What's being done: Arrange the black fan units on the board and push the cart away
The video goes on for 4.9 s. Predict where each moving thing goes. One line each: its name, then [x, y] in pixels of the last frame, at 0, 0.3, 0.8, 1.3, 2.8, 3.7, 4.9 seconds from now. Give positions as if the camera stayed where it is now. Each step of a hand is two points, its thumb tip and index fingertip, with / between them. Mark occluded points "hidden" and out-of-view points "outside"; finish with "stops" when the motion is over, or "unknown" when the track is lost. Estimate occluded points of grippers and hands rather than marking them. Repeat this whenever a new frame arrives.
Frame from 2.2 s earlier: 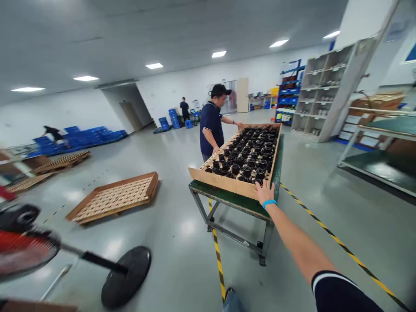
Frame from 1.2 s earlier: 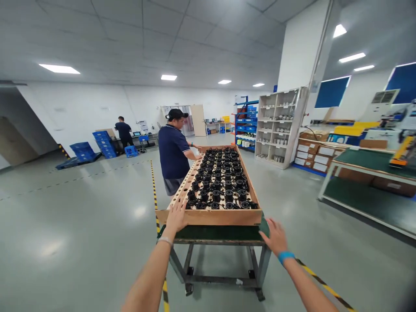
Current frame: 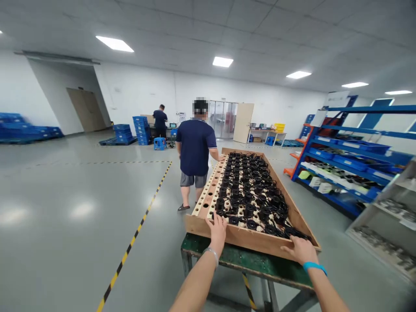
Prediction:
green-topped metal cart: [246, 262] [237, 219] [234, 184] [233, 168] [226, 142] [225, 137] [233, 135]
wooden tray of black fan units: [246, 196] [240, 176] [233, 157] [232, 148] [225, 133] [223, 130] [233, 130]
left hand: [220, 225]/[223, 217] [218, 200]/[220, 196] [216, 177]/[217, 175] [219, 165]/[219, 164] [216, 143]/[216, 143] [217, 138]/[218, 138] [229, 136]/[228, 136]
right hand: [283, 242]/[288, 240] [265, 210]/[270, 208] [251, 182]/[254, 181] [247, 168]/[249, 167] [233, 146]/[234, 145] [231, 140]/[232, 139] [233, 140]/[233, 139]

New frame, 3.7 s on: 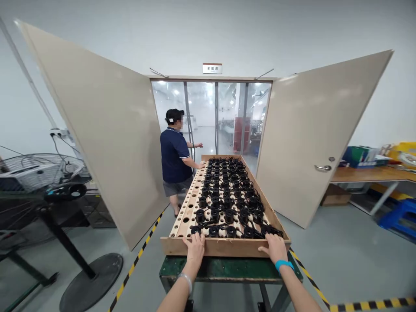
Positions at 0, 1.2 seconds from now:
green-topped metal cart: [229, 269] [260, 216]
wooden tray of black fan units: [225, 201] [256, 182]
left hand: [197, 242]/[201, 234] [250, 197]/[245, 196]
right hand: [261, 245]/[265, 241] [263, 212]/[264, 205]

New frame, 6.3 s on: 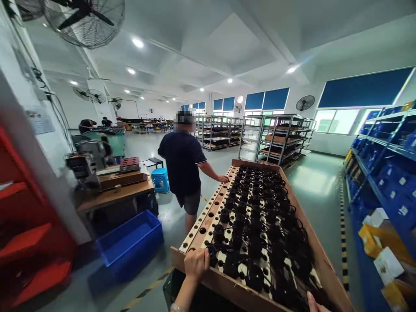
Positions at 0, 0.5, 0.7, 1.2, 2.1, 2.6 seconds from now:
green-topped metal cart: [202, 302] [225, 248] [240, 233] [239, 198] [216, 171] [208, 163]
wooden tray of black fan units: [252, 225] [243, 197] [240, 186] [231, 168] [210, 154] [201, 149]
left hand: [204, 247]/[204, 256] [212, 220]/[212, 227] [213, 207]/[212, 213] [217, 185]/[214, 189] [202, 167]/[202, 167] [198, 160]/[196, 160]

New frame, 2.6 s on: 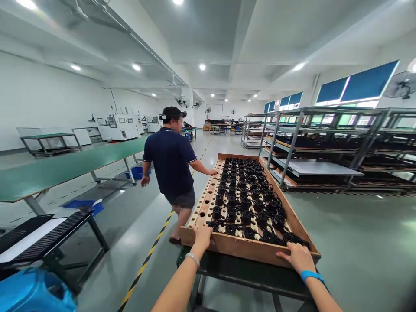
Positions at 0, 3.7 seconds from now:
green-topped metal cart: [244, 270] [225, 147]
wooden tray of black fan units: [243, 201] [225, 139]
left hand: [212, 244]/[211, 235] [215, 142]/[215, 143]
right hand: [279, 251]/[287, 253] [227, 146]/[229, 145]

